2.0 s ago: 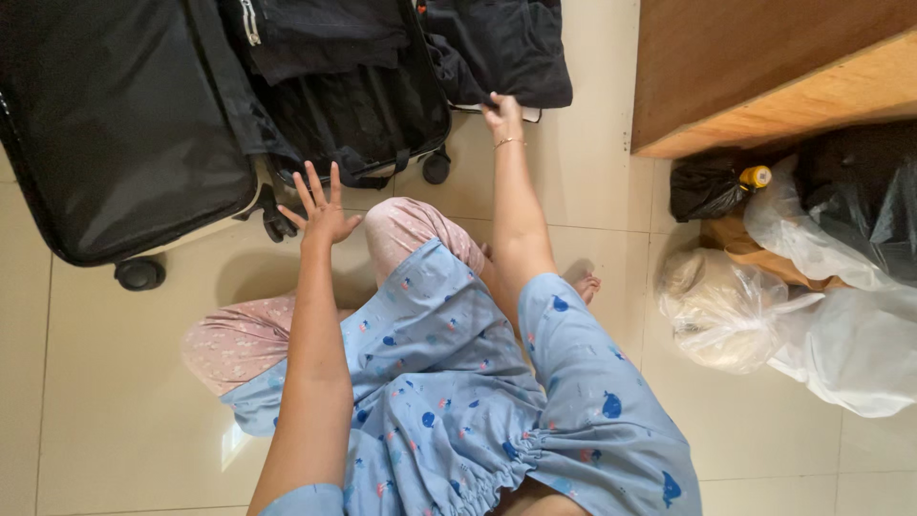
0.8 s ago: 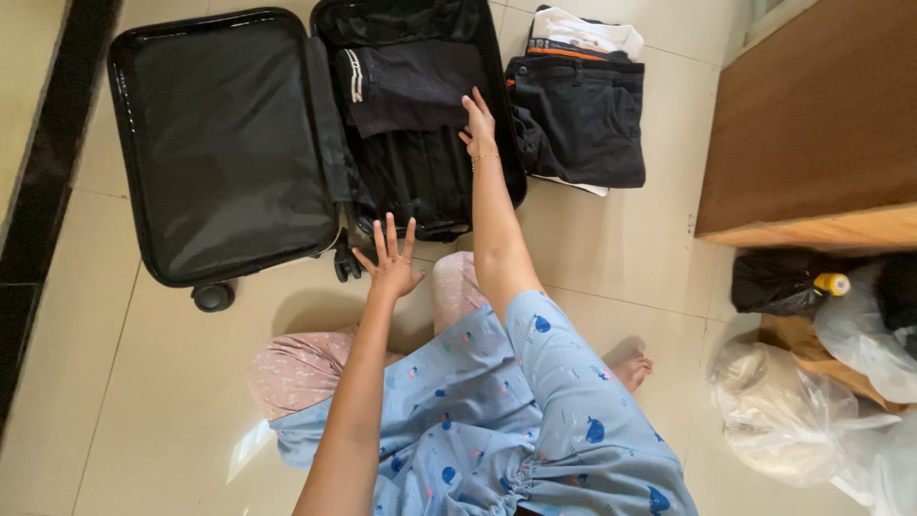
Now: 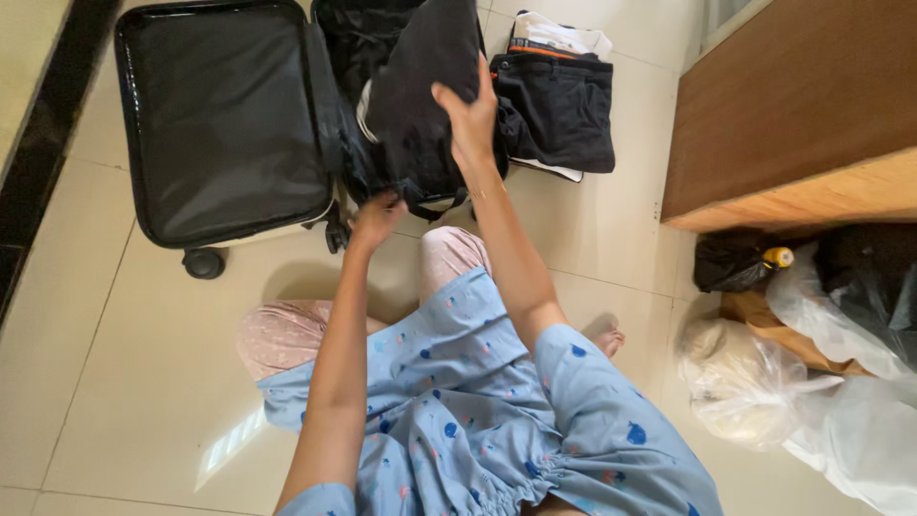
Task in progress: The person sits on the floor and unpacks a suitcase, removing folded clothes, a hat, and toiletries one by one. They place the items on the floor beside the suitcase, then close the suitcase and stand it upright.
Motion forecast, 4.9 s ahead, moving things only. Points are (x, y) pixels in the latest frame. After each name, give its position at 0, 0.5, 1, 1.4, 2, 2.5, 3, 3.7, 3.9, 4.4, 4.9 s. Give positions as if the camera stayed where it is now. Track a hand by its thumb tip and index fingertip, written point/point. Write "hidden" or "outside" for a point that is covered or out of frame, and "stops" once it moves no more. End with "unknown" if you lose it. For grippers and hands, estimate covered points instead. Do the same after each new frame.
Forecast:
dark navy shorts with striped waistband: (420, 89) (447, 206) (455, 218) (450, 211) (451, 247) (460, 241) (586, 174) (555, 101) (554, 93) (538, 108) (538, 108)
left hand: (415, 227)/(377, 167) (480, 231)/(416, 151) (364, 173)/(343, 158) (375, 142)/(329, 139) (417, 220)/(431, 204) (408, 217)/(420, 209) (435, 216)/(448, 211) (355, 201)/(352, 202) (349, 206)/(347, 208) (331, 211)/(326, 208) (335, 213)/(331, 207)
right hand: (436, 86)/(466, 46) (473, 151)/(462, 175) (546, 189)/(560, 194) (497, 180)/(501, 154) (533, 300)/(502, 296) (546, 285)/(501, 269) (614, 134)/(617, 136) (548, 138)/(539, 128) (566, 112)/(559, 101) (483, 129)/(486, 129) (498, 131)/(514, 109)

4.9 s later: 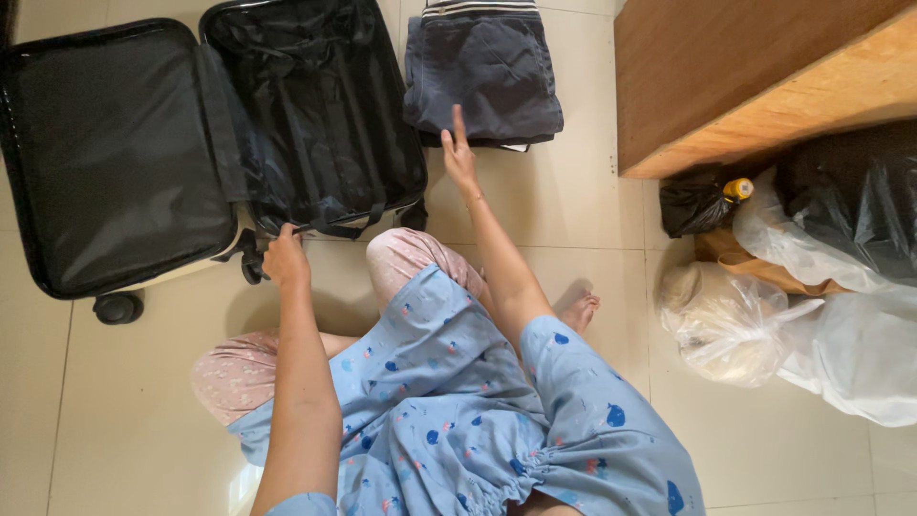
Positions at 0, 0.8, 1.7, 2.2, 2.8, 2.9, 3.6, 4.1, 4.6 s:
black suitcase with zippered divider: (222, 132) (222, 132) (222, 132) (222, 132) (222, 132) (222, 132) (222, 132) (309, 187) (307, 184)
left hand: (298, 234)/(293, 229) (211, 229)/(207, 221) (198, 265)/(200, 264) (200, 300)/(190, 282) (229, 352)/(177, 334) (230, 352)/(179, 335) (226, 344)/(158, 355) (228, 348)/(163, 354) (227, 345)/(167, 351)
right hand: (443, 127)/(457, 101) (382, 212)/(378, 193) (355, 196)/(359, 192) (349, 188)/(344, 173) (304, 266)/(283, 262) (299, 273)/(286, 267) (308, 258)/(297, 268) (314, 264)/(305, 265) (309, 278)/(302, 270)

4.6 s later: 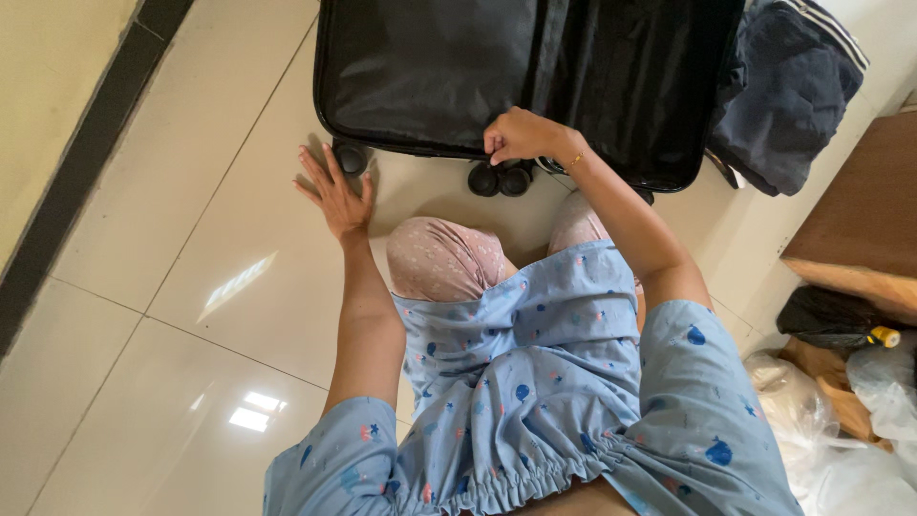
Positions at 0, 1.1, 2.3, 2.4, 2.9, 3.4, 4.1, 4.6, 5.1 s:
black suitcase with zippered divider: (537, 75) (533, 28) (542, 17) (544, 16) (553, 40) (559, 47) (560, 47) (547, 50) (574, 40)
left hand: (368, 172)/(323, 144) (368, 179)/(324, 150) (367, 178)/(324, 148) (367, 176)/(324, 147) (370, 191)/(328, 162) (370, 189)/(330, 160) (369, 189)/(328, 163) (376, 181)/(337, 154) (360, 207)/(319, 180)
right hand: (495, 163)/(491, 151) (331, 130)/(334, 126) (332, 79)/(330, 75) (344, 46)/(336, 39) outside outside outside (386, 112)/(382, 61) (394, 70)/(398, 60)

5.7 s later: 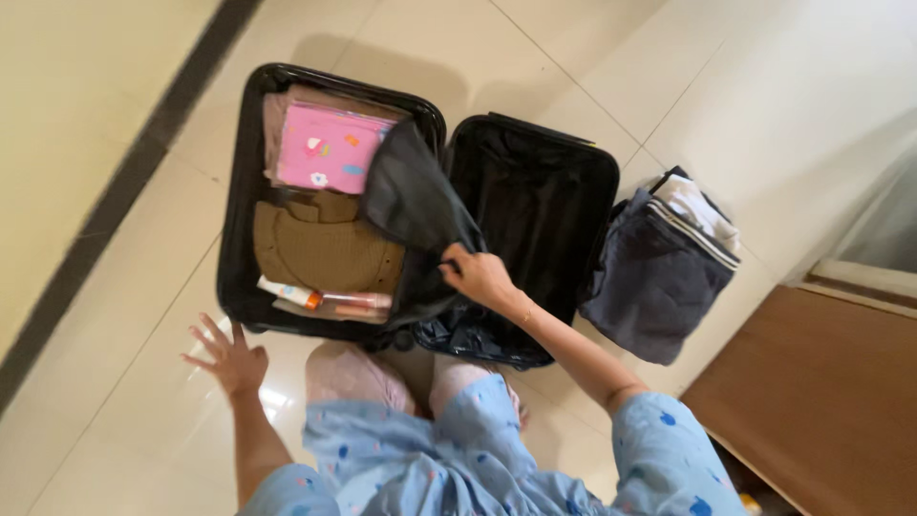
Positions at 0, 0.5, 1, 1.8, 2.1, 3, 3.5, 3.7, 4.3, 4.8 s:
black suitcase with zippered divider: (423, 222) (469, 213) (456, 221) (444, 204) (443, 202) (433, 185) stops
brown knit sweater: (327, 247) (327, 247) (327, 247) (327, 247) (327, 247) (347, 206) (348, 187) (350, 184) (362, 220) (423, 310)
left hand: (258, 343)/(229, 312) (467, 322)/(452, 285) (459, 334)/(463, 322) (439, 325)/(441, 291) (442, 341)/(443, 298) (356, 216)/(355, 222) (346, 186)/(356, 198) (350, 180)/(351, 210) (322, 218)/(352, 204) (368, 245)/(404, 240)
right hand: (444, 267)/(450, 255) (462, 247)/(478, 199) (495, 258)/(497, 235) (440, 199)/(442, 187) (565, 136)/(569, 152) (416, 270)/(415, 258) (418, 269)/(413, 259) (419, 271)/(414, 261) (428, 267)/(439, 231) (453, 315)/(458, 273)

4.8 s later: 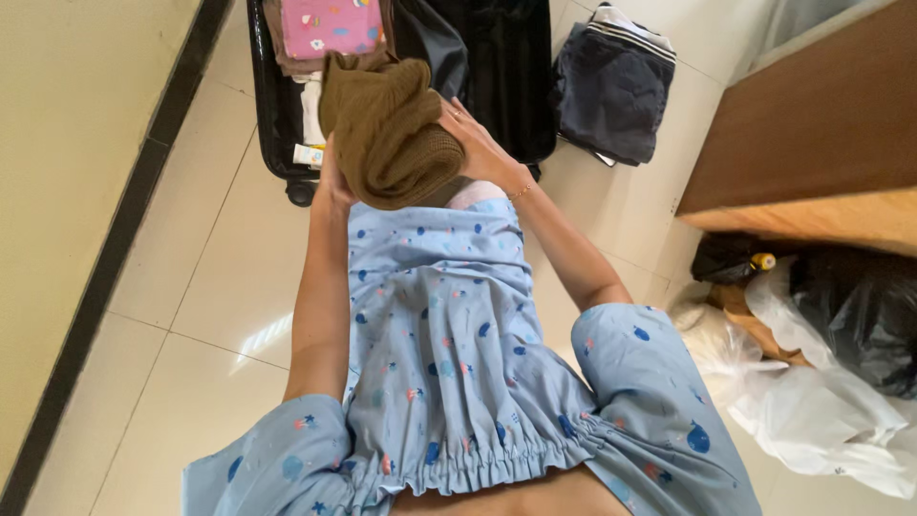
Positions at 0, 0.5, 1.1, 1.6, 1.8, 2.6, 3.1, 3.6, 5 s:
brown knit sweater: (390, 132) (444, 79) (429, 79) (462, 126) (476, 134) (631, 198) (744, 121) (666, 94) (633, 102)
left hand: (338, 121)/(372, 116) (395, 120)/(446, 142) (445, 100)/(472, 95) (428, 87)/(451, 86) (442, 99)/(464, 99) (503, 160)/(521, 159) (460, 161)/(472, 158) (419, 175)/(427, 171) (326, 156)/(311, 145)
right hand: (426, 160)/(419, 109) (461, 86)/(494, 14) (507, 37)/(489, 30) (553, 177)/(512, 159) (528, 189)/(502, 182) (661, 223)/(648, 221) (771, 119)/(760, 109) (649, 128)/(644, 120) (426, 167)/(420, 161)

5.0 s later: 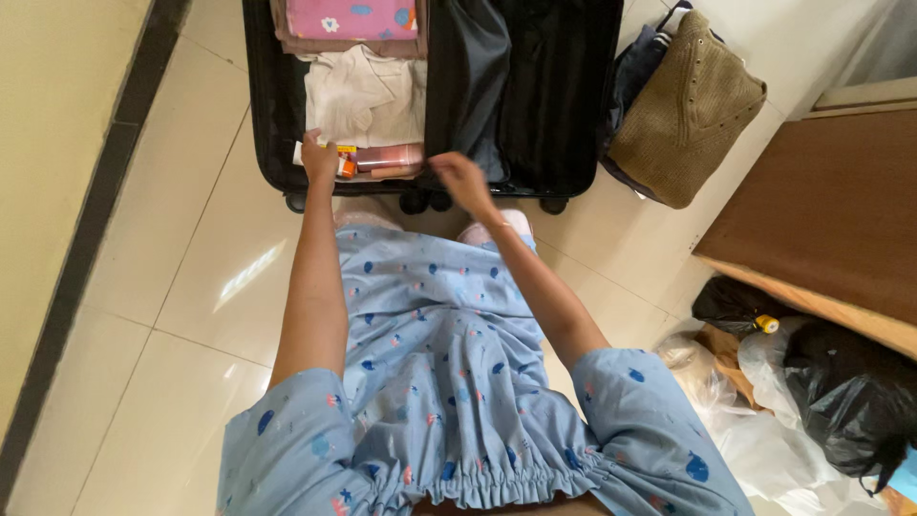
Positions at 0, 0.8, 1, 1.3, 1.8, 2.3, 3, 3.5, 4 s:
folded white top: (365, 97) (366, 98) (362, 70) (387, 70) (452, 140) (598, 200) (674, 140) (711, 111) (707, 134)
left hand: (331, 136)/(316, 120) (354, 90)/(342, 102) (319, 76)/(331, 77) (334, 115)/(358, 111) (390, 162)/(407, 167) (458, 194)/(482, 209) (437, 184)/(452, 189) (438, 187)/(451, 192) (438, 198)/(449, 201)
right hand: (441, 169)/(436, 161) (418, 199)/(409, 191) (426, 181)/(417, 174) (435, 154)/(452, 117) (469, 211)/(473, 177) (660, 194)/(633, 168) (857, 131)/(847, 105) (685, 148)/(676, 145) (672, 171)/(663, 166)

